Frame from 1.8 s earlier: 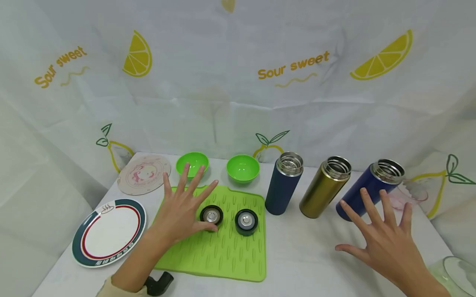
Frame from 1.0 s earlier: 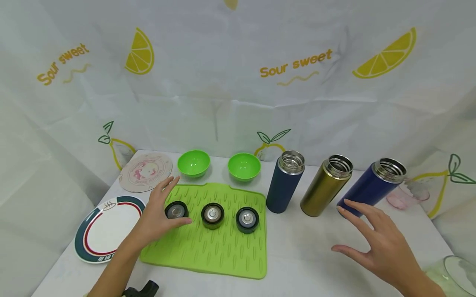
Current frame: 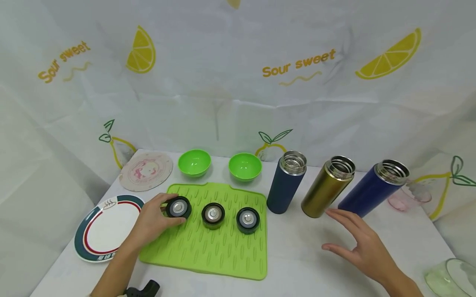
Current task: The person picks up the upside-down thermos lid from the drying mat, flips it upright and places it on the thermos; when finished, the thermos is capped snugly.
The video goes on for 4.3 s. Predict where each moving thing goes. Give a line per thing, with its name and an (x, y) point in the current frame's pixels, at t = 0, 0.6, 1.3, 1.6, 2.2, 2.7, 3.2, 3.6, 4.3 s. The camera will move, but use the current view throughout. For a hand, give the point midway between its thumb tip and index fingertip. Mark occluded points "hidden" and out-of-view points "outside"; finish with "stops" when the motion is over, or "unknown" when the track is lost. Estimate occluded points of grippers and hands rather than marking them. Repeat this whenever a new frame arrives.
blue thermos lid: (178, 208) (223, 194) (262, 201) (269, 205) (272, 207) (271, 207) (270, 206) (270, 203) (274, 204)
left hand: (187, 207) (231, 195) (270, 203) (277, 206) (278, 204) (272, 201) (271, 202) (271, 202) (274, 205)
right hand: (330, 231) (317, 219) (291, 209) (287, 211) (287, 214) (285, 214) (284, 216) (287, 216) (288, 207)

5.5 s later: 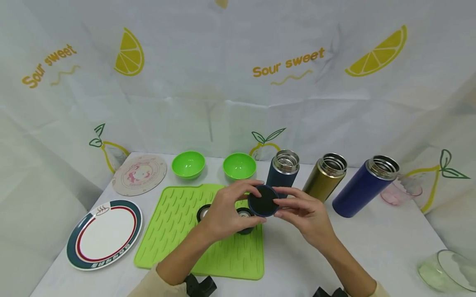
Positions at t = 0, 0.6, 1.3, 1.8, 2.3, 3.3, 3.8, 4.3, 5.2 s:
blue thermos lid: (263, 201) (249, 196) (250, 172) (271, 170) (270, 177) (259, 182) (256, 182) (251, 184) (254, 182)
dark teal-blue thermos: (281, 180) (281, 180) (278, 187) (276, 201) stops
left hand: (268, 210) (254, 205) (255, 181) (275, 176) (273, 183) (275, 185) (269, 188) (260, 189) (269, 186)
right hand: (282, 210) (292, 182) (284, 186) (282, 197) (281, 198) (278, 200) stops

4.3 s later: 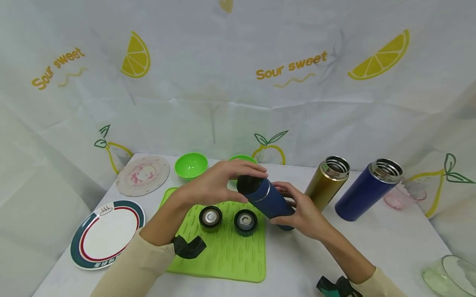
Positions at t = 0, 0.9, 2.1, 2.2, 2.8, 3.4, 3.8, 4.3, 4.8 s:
blue thermos lid: (253, 186) (256, 183) (254, 191) (255, 188) (256, 194) (255, 188) (253, 191) (256, 196) (257, 197)
left hand: (262, 190) (271, 187) (273, 196) (274, 191) (270, 201) (274, 193) (271, 199) (271, 204) (272, 206)

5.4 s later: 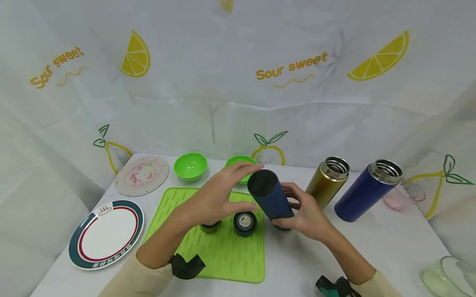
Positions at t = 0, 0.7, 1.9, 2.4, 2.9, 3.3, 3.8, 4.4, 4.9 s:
blue thermos lid: (263, 184) (278, 160) (290, 161) stops
dark teal-blue thermos: (275, 205) (276, 188) (282, 186) stops
gold thermos lid: (210, 226) (210, 226) (210, 217) (210, 217) (231, 211) (259, 204) (269, 205) (269, 207) (269, 202)
left hand: (266, 189) (230, 192) (219, 217) (218, 219) (240, 212) (265, 207) (275, 208) (270, 200) (269, 199)
right hand: (280, 204) (282, 184) (290, 187) (297, 199) (300, 209) (290, 205) (285, 208) (285, 213) (289, 209)

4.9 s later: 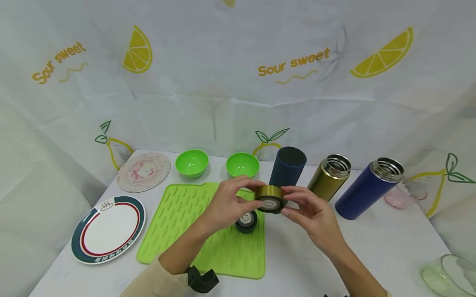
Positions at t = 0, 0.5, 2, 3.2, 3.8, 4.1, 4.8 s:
gold thermos lid: (270, 199) (273, 198) (273, 200) (263, 205) (262, 205) (263, 204) (270, 199)
gold thermos: (325, 184) (325, 184) (325, 184) (325, 184) (324, 186) (325, 186) (328, 208)
left hand: (270, 196) (274, 199) (277, 208) (268, 213) (268, 212) (268, 211) (274, 207)
right hand: (290, 207) (288, 203) (289, 207) (340, 186) (329, 189) (329, 188) (335, 208)

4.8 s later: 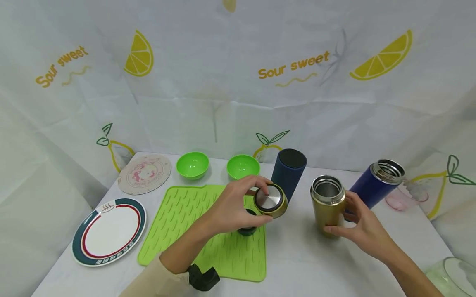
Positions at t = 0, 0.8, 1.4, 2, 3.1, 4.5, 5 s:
gold thermos lid: (271, 200) (295, 204) (297, 208) (296, 211) (294, 212) (293, 216) (293, 216)
gold thermos: (329, 210) (320, 229) (318, 231) stops
left hand: (274, 209) (296, 213) (299, 216) (307, 215) (312, 216) (308, 223) (307, 221)
right hand: (336, 210) (322, 228) (321, 228) stops

